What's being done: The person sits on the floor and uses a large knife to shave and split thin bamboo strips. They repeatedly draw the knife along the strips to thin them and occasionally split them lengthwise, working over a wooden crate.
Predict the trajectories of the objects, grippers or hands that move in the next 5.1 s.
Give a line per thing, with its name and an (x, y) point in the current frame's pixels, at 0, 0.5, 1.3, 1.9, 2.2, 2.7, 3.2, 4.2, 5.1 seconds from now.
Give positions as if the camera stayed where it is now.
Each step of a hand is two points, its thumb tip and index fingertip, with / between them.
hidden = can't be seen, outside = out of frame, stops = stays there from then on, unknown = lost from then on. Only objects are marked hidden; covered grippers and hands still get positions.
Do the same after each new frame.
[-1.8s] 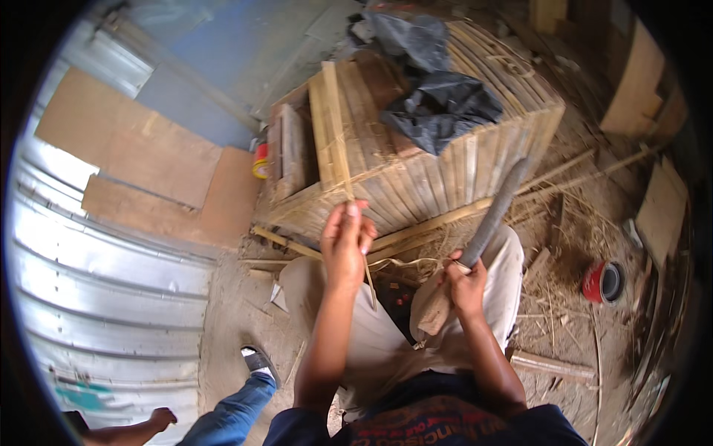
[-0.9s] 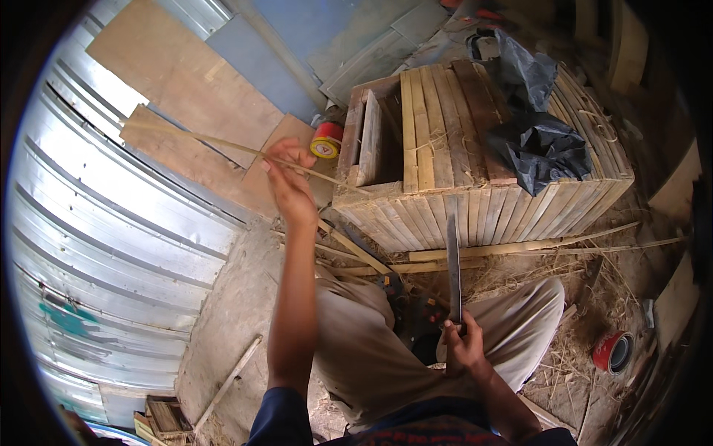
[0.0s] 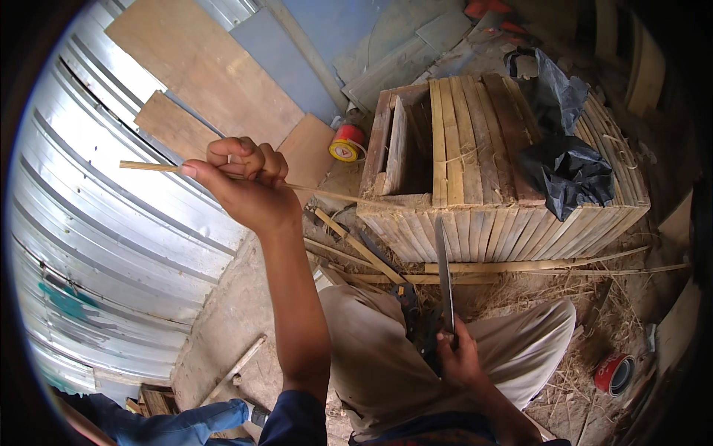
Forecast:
large knife with wooden handle: (448, 303) (366, 204) (369, 223) (391, 227) (399, 230) (409, 219) (402, 218) (439, 297) (431, 273)
thin bamboo strip: (256, 180) (268, 194) (264, 194) (256, 194) (256, 189) (273, 151) (276, 127) (312, 144) (333, 196)
left hand: (174, 181)/(242, 153) (196, 201)/(257, 184) (182, 201)/(235, 192) (184, 193)/(236, 188) (188, 186)/(243, 181) (223, 147)/(281, 144) (252, 123)/(302, 128) (301, 137)/(338, 145) (328, 187)/(348, 184)
right hand: (441, 337)/(446, 317) (364, 253)/(379, 214) (388, 261)/(396, 228) (392, 266)/(403, 234) (396, 261)/(408, 231) (397, 274)/(411, 247) (393, 278)/(409, 250) (429, 326)/(447, 300) (425, 294)/(421, 292)

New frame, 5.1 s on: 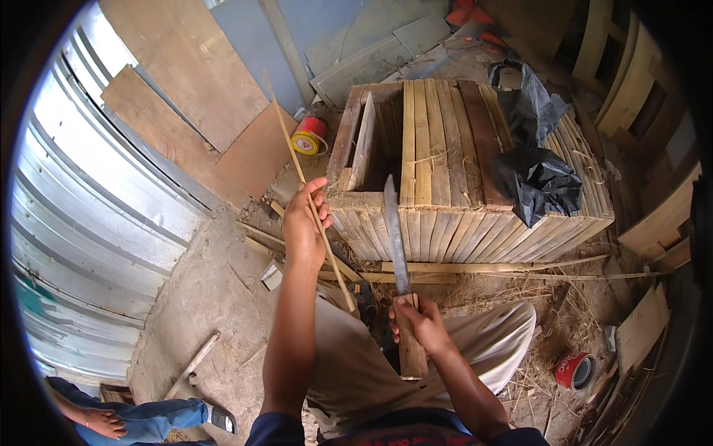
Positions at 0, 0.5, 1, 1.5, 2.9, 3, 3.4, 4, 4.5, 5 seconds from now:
large knife with wooden handle: (401, 275) (432, 218) (440, 257) (438, 296) (367, 231) (367, 230) (359, 221) (369, 231) (335, 223) (366, 228)
thin bamboo strip: (306, 192) (334, 193) (347, 198) (324, 221) (241, 160) (244, 152) (236, 148) (238, 161) (238, 170) (234, 173)
left hand: (302, 183)/(322, 181) (332, 186)/(345, 176) (347, 190)/(352, 185) (281, 166)/(291, 155) (210, 151)/(243, 154) (216, 149)/(251, 152) (214, 150)/(252, 158) (206, 158)/(241, 169) (196, 168)/(238, 181) (199, 167)/(239, 181)
right hand: (396, 297)/(390, 294) (411, 277)/(417, 263) (403, 302)/(414, 292) (420, 322)/(419, 318) (365, 247)/(363, 257) (366, 246)/(364, 258) (359, 246)/(355, 255) (371, 246)/(368, 264) (344, 257)/(348, 261) (363, 246)/(365, 258)

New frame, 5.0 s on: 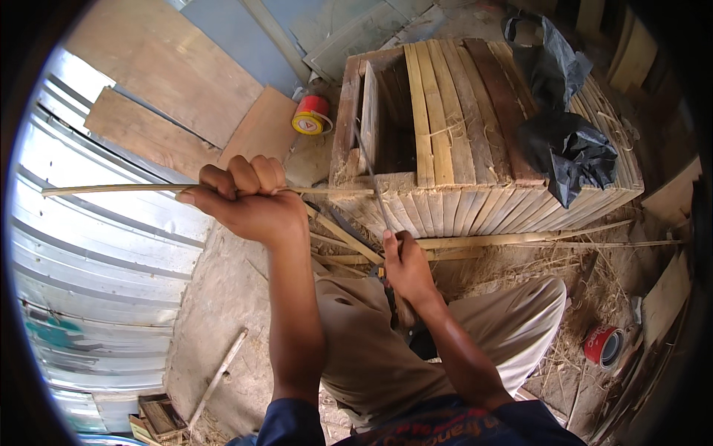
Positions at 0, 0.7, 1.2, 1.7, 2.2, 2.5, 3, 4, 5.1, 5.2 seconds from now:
large knife with wooden handle: (383, 215) (368, 233) (392, 228) (377, 221) (388, 216) (381, 213) (420, 192) (463, 265) (487, 269) (491, 265)
thin bamboo strip: (217, 188) (217, 167) (224, 166) (231, 180) (235, 156) (229, 148) (257, 110) (284, 108) (331, 172) (338, 183)
left hand: (176, 192)/(226, 195) (182, 167)/(227, 187) (181, 158)/(225, 184) (171, 185)/(223, 186) (191, 153)/(240, 160) (197, 144)/(245, 160) (230, 99)/(288, 123) (293, 110)/(316, 110) (331, 186)/(346, 174) (337, 202)/(352, 189)
right hand: (382, 237)/(386, 247) (381, 249)/(384, 263) (393, 240)/(396, 258) (385, 241)/(389, 251) (388, 239)/(387, 253) (385, 242)/(381, 255) (418, 237)/(403, 247) (454, 290)/(455, 288) (487, 297)/(492, 282) (500, 287)/(504, 272)

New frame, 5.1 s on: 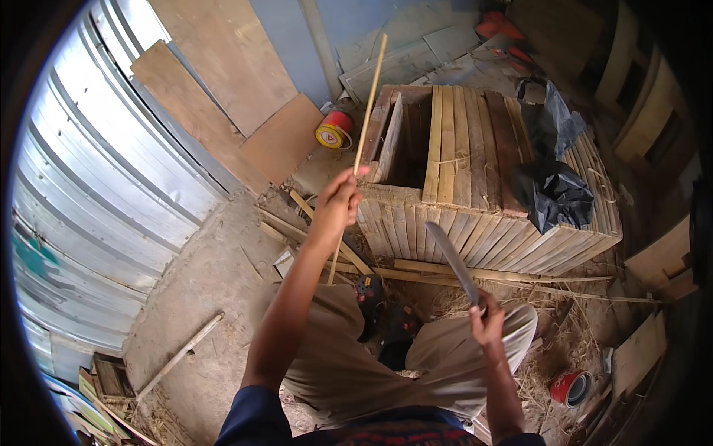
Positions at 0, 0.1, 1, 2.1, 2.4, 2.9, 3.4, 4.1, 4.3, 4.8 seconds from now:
large knife with wooden handle: (468, 285) (472, 280) (413, 277) (426, 265) (413, 266) (426, 266) (409, 272) (400, 276) (388, 285) (411, 275)
thin bamboo strip: (356, 167) (359, 177) (397, 252) (367, 271) (359, 283) (352, 330) (378, 264) (375, 255) (364, 260) (346, 309)
left hand: (354, 177)/(367, 172) (356, 191)/(370, 186) (378, 280)/(383, 290) (342, 326)/(344, 343) (345, 310)/(349, 331) (338, 340)/(343, 359) (355, 302)/(357, 317) (359, 280)/(360, 290) (351, 290)/(355, 296) (319, 348)/(320, 364)
right hand: (465, 310)/(471, 299) (478, 300)/(483, 289) (443, 298)/(453, 281) (452, 296)/(453, 286) (446, 292)/(447, 287) (453, 297)/(452, 284) (446, 291)/(447, 278) (436, 293)/(444, 278) (432, 297)/(440, 276) (444, 304)/(450, 291)

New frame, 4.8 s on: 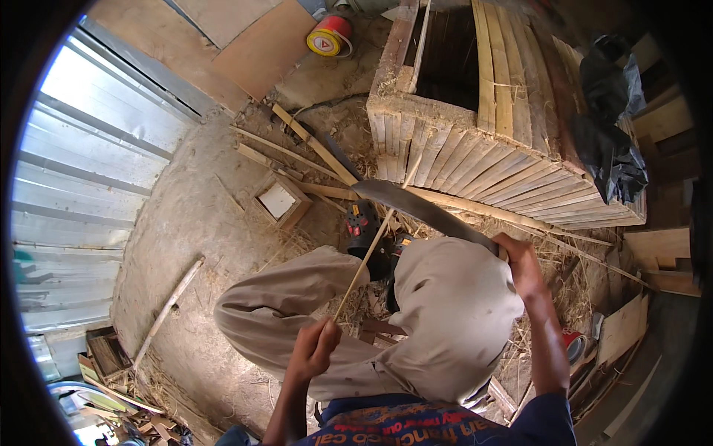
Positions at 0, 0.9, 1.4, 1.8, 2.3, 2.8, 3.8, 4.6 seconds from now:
large knife with wooden handle: (443, 222) (435, 222) (448, 220) (426, 225) (452, 210) (430, 218) (415, 232) (454, 217)
thin bamboo strip: (363, 265) (386, 237) (369, 304) (406, 199) (345, 285) (403, 190) (399, 211) (382, 295)
left hand: (332, 320)/(334, 338) (363, 289)/(364, 316) (355, 318)/(348, 348) (387, 239)/(383, 265) (328, 327)/(333, 347) (397, 217)/(411, 189) (387, 258)/(395, 254) (373, 318)/(379, 309)
right hand: (483, 263)/(489, 248) (483, 256)/(487, 239) (489, 255)/(493, 244) (476, 252)/(485, 241) (489, 244)/(492, 241) (477, 250)/(482, 235) (472, 252)/(479, 230) (493, 257)/(493, 243)

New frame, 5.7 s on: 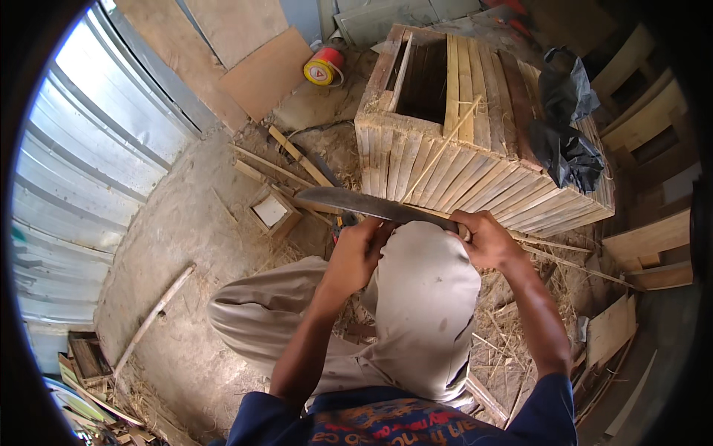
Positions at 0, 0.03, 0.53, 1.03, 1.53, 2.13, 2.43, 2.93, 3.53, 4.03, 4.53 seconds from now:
large knife with wooden handle: (396, 212) (395, 213) (387, 222) (436, 199) (404, 206) (419, 205) (395, 207) (394, 205) (431, 203) (395, 207) (467, 187)
thin bamboo strip: (405, 200) (405, 198) (392, 207) (345, 276) (418, 190) (361, 279) (407, 200) (411, 198) (342, 309) (415, 193) (352, 260)
left hand: (380, 243)/(383, 232) (382, 239)/(385, 227) (363, 266)/(367, 251) (312, 319)/(322, 319) (404, 213)/(408, 210) (349, 300)/(348, 307) (383, 241)/(376, 250) (387, 236)/(380, 242) (322, 328)/(322, 338) (399, 218)/(398, 224) (335, 305)/(344, 304)
right hand: (447, 236)/(452, 226) (446, 235)/(451, 225) (441, 238)/(448, 221) (471, 240)/(472, 226) (450, 231)/(457, 223) (462, 235)/(461, 229) (448, 227)/(451, 218) (443, 230)/(452, 225) (468, 233)/(473, 232) (447, 228)/(455, 224) (485, 212)/(484, 214)

